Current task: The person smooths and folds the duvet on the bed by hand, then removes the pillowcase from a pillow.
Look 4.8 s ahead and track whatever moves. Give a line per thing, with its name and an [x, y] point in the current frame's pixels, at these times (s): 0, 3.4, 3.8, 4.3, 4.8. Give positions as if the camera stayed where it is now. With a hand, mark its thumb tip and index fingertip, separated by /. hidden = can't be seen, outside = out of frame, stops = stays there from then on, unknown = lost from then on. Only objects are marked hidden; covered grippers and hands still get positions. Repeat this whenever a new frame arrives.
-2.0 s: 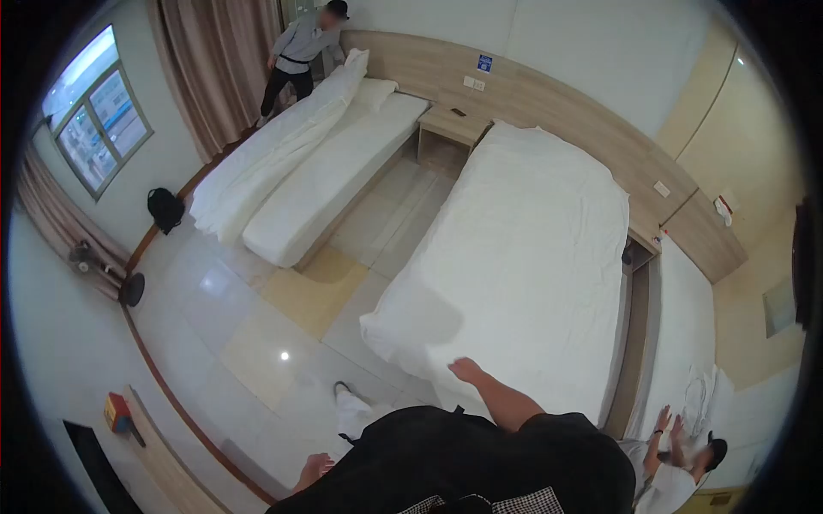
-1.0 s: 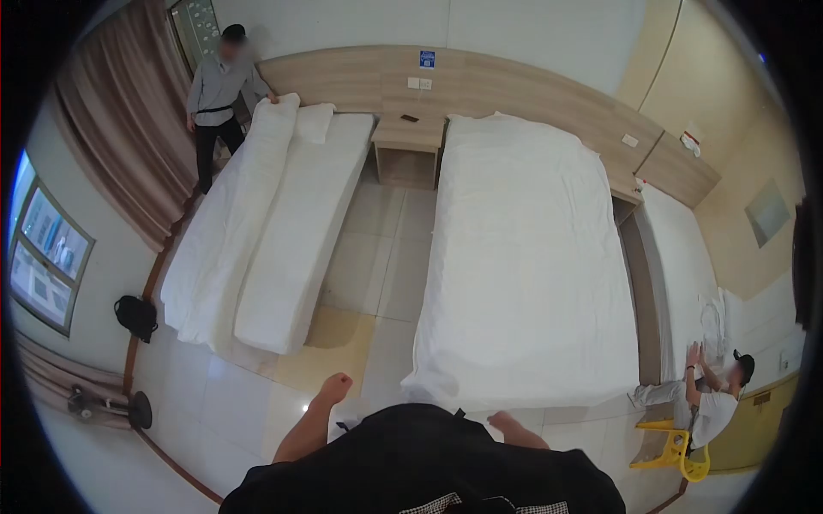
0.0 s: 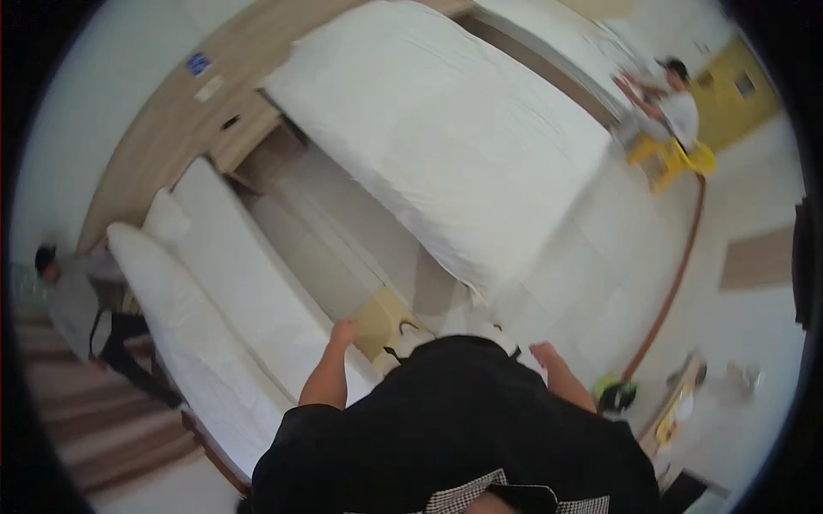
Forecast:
left hand: [357, 326]/[355, 326] [75, 132]/[62, 113] [235, 232]/[236, 234] [225, 218]/[229, 219] [247, 126]/[247, 128]
right hand: [531, 350]/[535, 357] [460, 210]/[470, 214] [407, 193]/[419, 200] [375, 175]/[383, 182] [345, 94]/[351, 102]

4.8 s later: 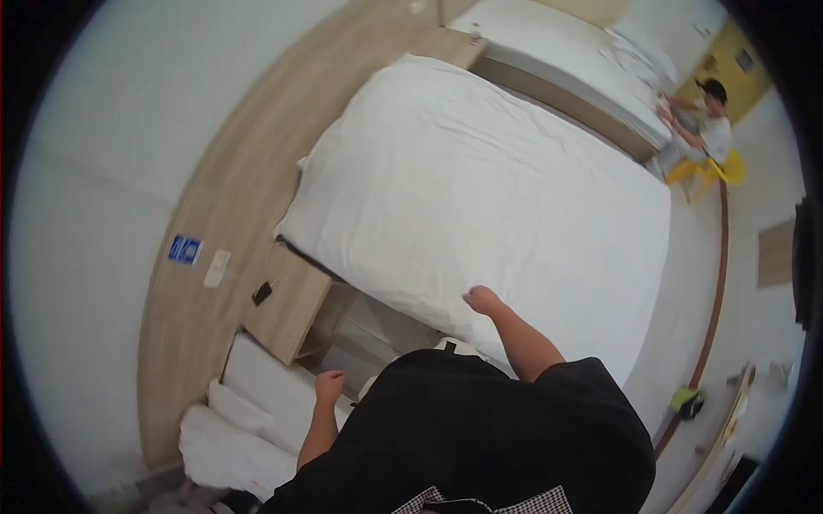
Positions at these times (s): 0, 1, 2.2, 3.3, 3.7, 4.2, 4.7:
left hand: [343, 375]/[342, 373] [306, 276]/[306, 278] [305, 335]/[301, 331] [294, 341]/[294, 339] stops
right hand: [465, 296]/[471, 299] [398, 376]/[406, 381] [404, 422]/[398, 434] [385, 429]/[388, 437] [395, 433]/[404, 434] [402, 427]/[405, 431] [403, 432]/[404, 434]

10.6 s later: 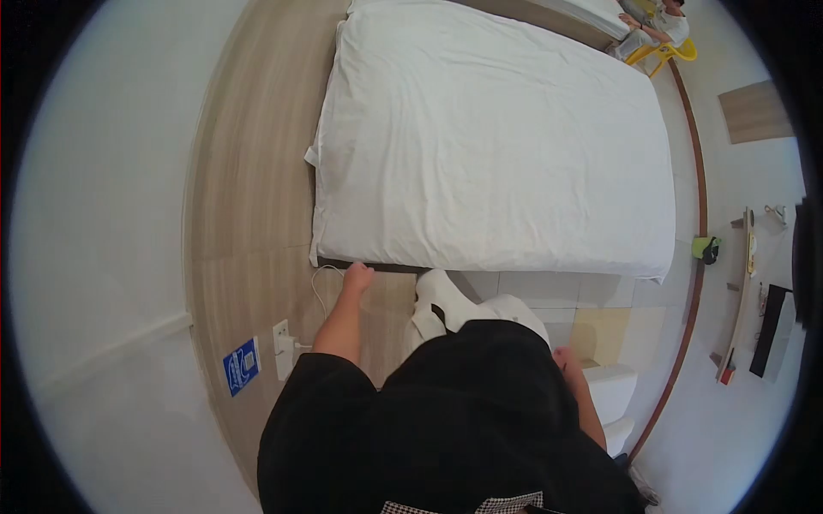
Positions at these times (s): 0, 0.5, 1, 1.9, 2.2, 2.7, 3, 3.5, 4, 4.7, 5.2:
white duvet: [489, 148] [489, 148] [460, 161] [502, 135] [528, 143] [598, 150] [596, 157] [587, 155] [560, 144] [543, 146] [538, 148]
left hand: [371, 270]/[365, 270] [329, 236]/[322, 233] [343, 231]/[331, 229] [363, 235]/[345, 231] [396, 222]/[378, 212] [572, 237]/[564, 230] [577, 276]/[572, 269] [560, 280]/[552, 281] [526, 200]/[521, 181] [503, 178]/[496, 161] [487, 124]/[477, 107]
right hand: [550, 357]/[555, 361] [551, 379]/[557, 385] [548, 373]/[553, 378] [557, 371]/[560, 374] [567, 351]/[568, 354] [621, 321]/[619, 322] [633, 308]/[631, 312] [618, 271]/[618, 274] [542, 210]/[543, 191] [524, 179]/[526, 163] [533, 133]/[542, 126]

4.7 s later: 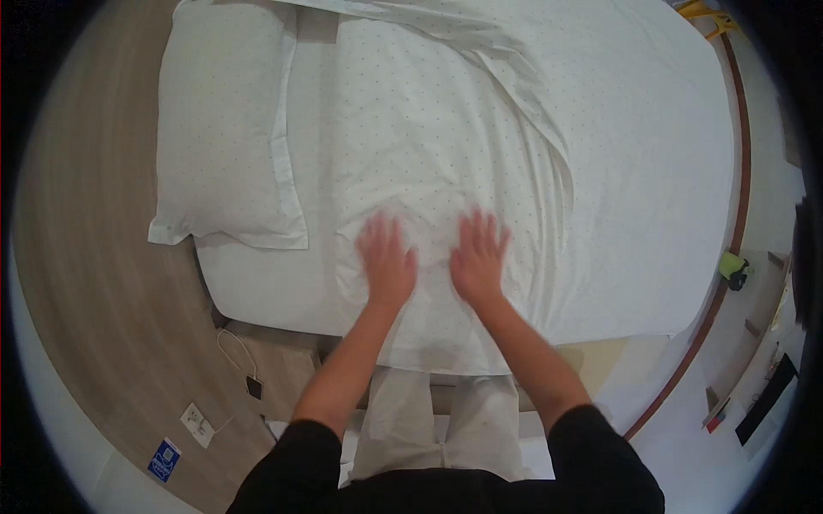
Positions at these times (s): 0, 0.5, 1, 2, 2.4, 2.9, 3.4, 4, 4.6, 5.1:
white duvet: [521, 161] [520, 149] [507, 90] [525, 92] [511, 129] [512, 181] [510, 212] [559, 128] stops
left hand: [412, 251]/[396, 219] [395, 125]/[372, 94] [328, 26]/[324, 28] [392, 187]/[367, 155] [393, 185]/[368, 153] [435, 227]/[424, 193] [414, 334]/[408, 306] [290, 410]/[293, 409] [352, 428]/[356, 424] [462, 462]/[452, 460]
right hand: [457, 251]/[467, 218] [503, 132]/[527, 114] [510, 147]/[524, 128] [519, 131]/[530, 101] [516, 129]/[528, 98] [448, 229]/[451, 198] [431, 353]/[445, 315] [517, 456]/[520, 451] [502, 488]/[501, 479] [561, 473]/[559, 471]

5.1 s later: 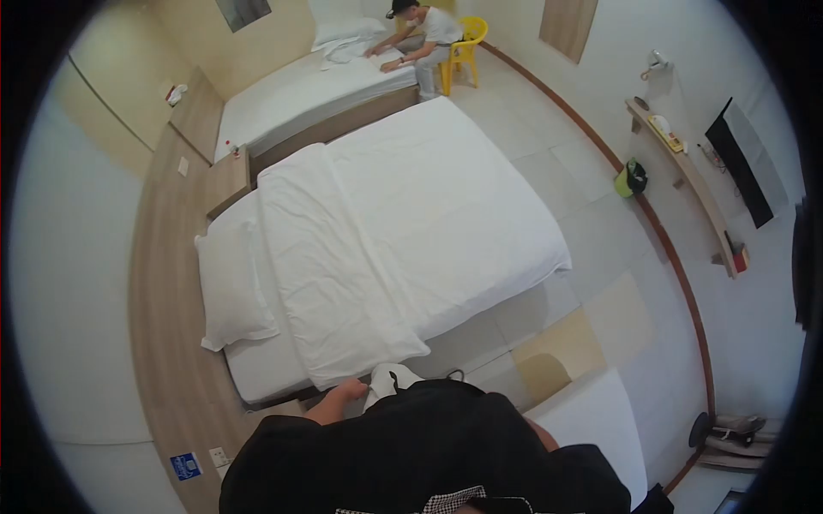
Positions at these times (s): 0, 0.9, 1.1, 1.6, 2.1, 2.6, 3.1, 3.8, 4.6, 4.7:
left hand: [363, 389]/[362, 396] [462, 271]/[457, 275] [500, 212]/[498, 218] [537, 324]/[540, 328] [603, 291]/[604, 294] [621, 332]/[620, 336] [634, 320]/[637, 325] [654, 234]/[654, 242] [649, 310]/[649, 311] [645, 324]/[645, 325]
right hand: [517, 408]/[518, 411] [602, 302]/[600, 306] [597, 291]/[594, 295] [600, 221]/[601, 223] [582, 206]/[582, 206] [634, 223]/[635, 221] [645, 199]/[645, 202] [637, 181]/[638, 180] [628, 199]/[629, 196] [627, 206]/[625, 203]

